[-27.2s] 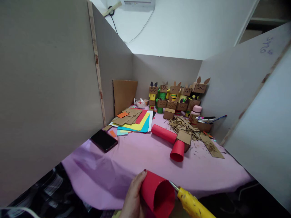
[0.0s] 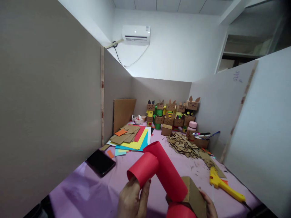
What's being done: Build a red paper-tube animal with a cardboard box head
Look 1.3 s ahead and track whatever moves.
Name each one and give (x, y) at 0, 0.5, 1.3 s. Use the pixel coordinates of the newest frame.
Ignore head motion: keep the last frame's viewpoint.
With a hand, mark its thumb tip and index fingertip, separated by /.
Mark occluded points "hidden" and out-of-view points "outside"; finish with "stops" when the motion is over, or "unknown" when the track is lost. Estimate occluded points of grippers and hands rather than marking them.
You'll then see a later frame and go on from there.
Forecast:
left hand: (147, 184)/(148, 184) (146, 184)/(149, 184) (146, 185)/(149, 178)

